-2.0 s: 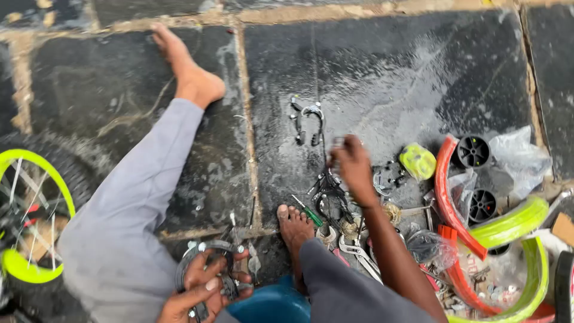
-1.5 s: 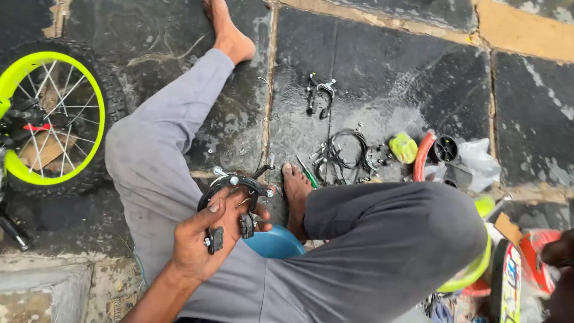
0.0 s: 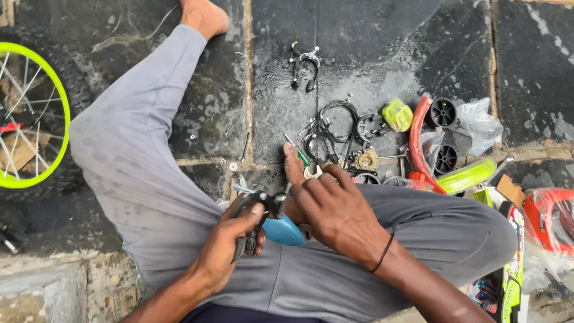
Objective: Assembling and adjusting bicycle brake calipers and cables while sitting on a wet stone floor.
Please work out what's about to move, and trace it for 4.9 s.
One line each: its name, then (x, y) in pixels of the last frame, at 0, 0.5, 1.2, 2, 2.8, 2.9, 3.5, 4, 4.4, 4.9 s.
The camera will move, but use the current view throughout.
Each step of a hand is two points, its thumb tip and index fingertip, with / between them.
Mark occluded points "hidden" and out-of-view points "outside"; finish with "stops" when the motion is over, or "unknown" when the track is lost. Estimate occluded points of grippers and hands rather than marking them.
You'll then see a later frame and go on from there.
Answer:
black brake caliper with long silver bolt: (253, 218) (247, 216) (258, 222) (264, 217) (275, 225) (276, 226) (282, 227) (265, 216) (261, 218) (252, 167)
small silver open-ended wrench: hidden (286, 215) (372, 163) (328, 185) (315, 186) (307, 188) (309, 182) (319, 200) (307, 197) (293, 186)
left hand: (265, 213)/(270, 217) (241, 201)/(265, 207) (268, 241)/(270, 214) (272, 245)/(272, 202) (288, 253)/(276, 202) (290, 252)/(277, 204) (294, 256)/(280, 204) (282, 248)/(272, 197) (272, 248)/(268, 196) (245, 160)/(254, 173)
right hand: (307, 211)/(297, 194) (294, 219)/(288, 202) (351, 156)/(342, 162) (310, 187)/(309, 180) (298, 190)/(310, 188) (297, 189)/(316, 196) (297, 189)/(319, 199) (301, 199)/(307, 204) (288, 203)/(288, 204) (282, 176)/(285, 154)

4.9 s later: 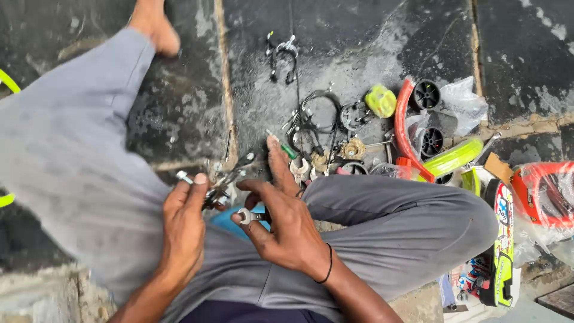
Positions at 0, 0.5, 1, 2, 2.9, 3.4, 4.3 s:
black brake caliper with long silver bolt: (218, 187) (229, 163) (224, 173) (228, 178) (229, 174) (224, 178) (219, 172)
small silver open-ended wrench: (254, 216) (255, 160) (256, 114) stops
long screwdriver with pink handle: (345, 172) (345, 172) (323, 174) (299, 253) (288, 249) (286, 258) (280, 261)
left hand: (208, 182)/(222, 192) (213, 165)/(212, 182) (204, 167)/(216, 176) (209, 164)/(224, 181) (212, 162)/(224, 179) (203, 166)/(218, 182) (193, 165)/(207, 180)
right hand: (247, 198)/(246, 175) (252, 130)/(260, 129) (326, 178)/(332, 171) (338, 308)/(340, 283) (337, 288)/(332, 275) (338, 285)/(335, 294) (336, 296)/(334, 302)

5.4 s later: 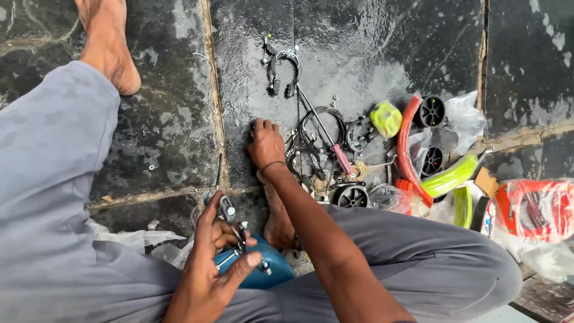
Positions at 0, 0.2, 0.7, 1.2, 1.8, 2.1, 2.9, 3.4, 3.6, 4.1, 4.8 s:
black brake caliper with long silver bolt: (235, 231) (224, 230) (258, 234) outside outside outside outside outside outside outside outside
small silver open-ended wrench: (255, 131) (253, 128) (288, 249) (303, 314) outside outside (305, 310) outside outside outside outside
left hand: (256, 252)/(221, 192) (235, 234)/(219, 203) (259, 246)/(261, 210) outside/(279, 264) outside/(278, 300) outside/(278, 304) (262, 307)/(285, 316) (273, 305)/(294, 311) (274, 305)/(296, 310) (276, 306)/(298, 305) (280, 306)/(299, 307)
right hand: (256, 141)/(259, 126) (254, 132)/(262, 125) (287, 246)/(281, 252) (311, 307)/(305, 299) outside outside (288, 315)/(291, 309) outside/(300, 322) outside/(298, 321) outside/(313, 312) (345, 322)/(316, 313)

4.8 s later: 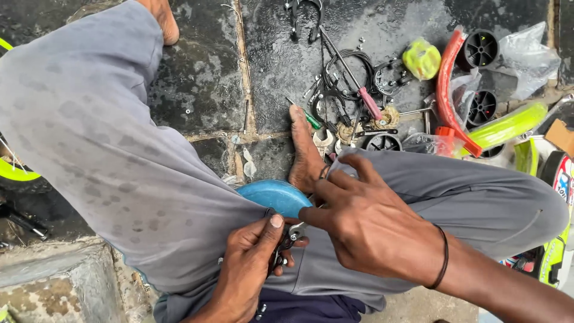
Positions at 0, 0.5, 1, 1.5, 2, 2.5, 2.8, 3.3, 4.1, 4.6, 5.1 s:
black brake caliper with long silver bolt: (281, 244) (279, 241) (275, 247) (277, 247) (271, 245) (268, 249) (246, 256) (234, 257) (272, 253) (261, 264) (270, 252)
small silver open-ended wrench: (300, 228) (305, 235) (298, 231) (302, 238) (293, 239) (293, 237) (328, 219) (268, 239) (272, 239) (274, 240) (305, 250)
left hand: (277, 218)/(299, 227) (276, 216)/(296, 225) (275, 215)/(296, 227) (277, 213)/(295, 228) (267, 214)/(285, 227) (268, 218)/(287, 229) (228, 225)/(254, 239) (229, 271)/(231, 246) (274, 223)/(288, 243) (252, 233)/(279, 223) (263, 226)/(282, 230)
right hand: (336, 226)/(306, 215) (321, 245)/(318, 242) (318, 234)/(313, 227) (317, 231)/(322, 230) (303, 246)/(301, 258) (294, 251)/(302, 253) (309, 238)/(311, 237) (288, 256)/(270, 243) (312, 249)/(305, 235) (274, 251)/(279, 233) (306, 253)/(300, 254)

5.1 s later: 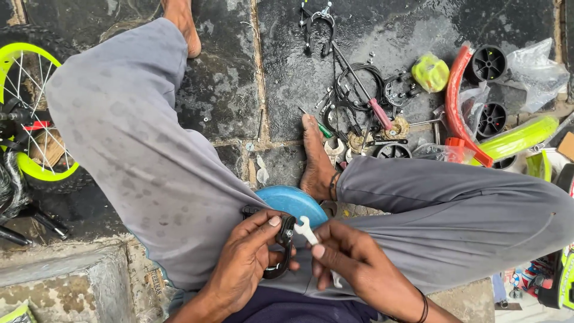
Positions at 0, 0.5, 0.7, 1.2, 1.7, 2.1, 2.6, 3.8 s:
small silver open-ended wrench: (314, 242) (303, 228) (317, 190) (289, 230) (289, 227) (292, 226) (286, 234) (307, 268)
left hand: (274, 219)/(292, 224) (274, 220)/(293, 225) (269, 238)/(287, 227) (273, 231)/(287, 223) (274, 233)/(288, 219) (281, 233)/(289, 217) (259, 211)/(283, 225) (271, 223)/(288, 233)
right hand: (315, 245)/(309, 247) (317, 237)/(311, 232) (335, 209)/(324, 194) (289, 241)/(295, 230) (298, 237)/(297, 226) (299, 235)/(299, 227) (289, 242)/(290, 230) (307, 254)/(300, 261)

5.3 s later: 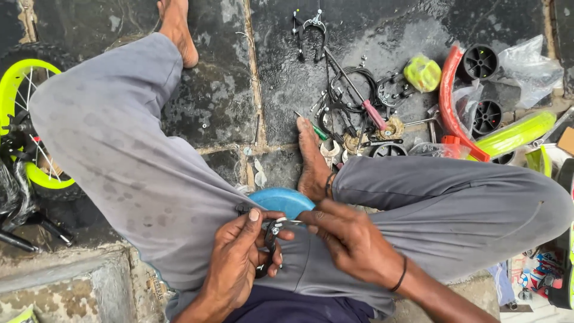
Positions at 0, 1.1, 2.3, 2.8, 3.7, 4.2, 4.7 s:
black brake caliper with long silver bolt: (269, 240) (266, 248) (266, 239) (273, 245) hidden hidden (333, 22)
small silver open-ended wrench: (292, 222) hidden (285, 233) (278, 229) hidden hidden hidden
left hand: (253, 210)/(281, 216) (257, 215)/(279, 222) (255, 213)/(277, 219) (264, 215)/(285, 228) (160, 106)/(176, 106) outside (172, 41)/outside
right hand: (319, 222)/(307, 209) (281, 214)/(273, 212) (295, 238)/(298, 233) (302, 219)/(293, 210) (569, 96)/outside (333, 102)/(343, 107) outside/(398, 31)

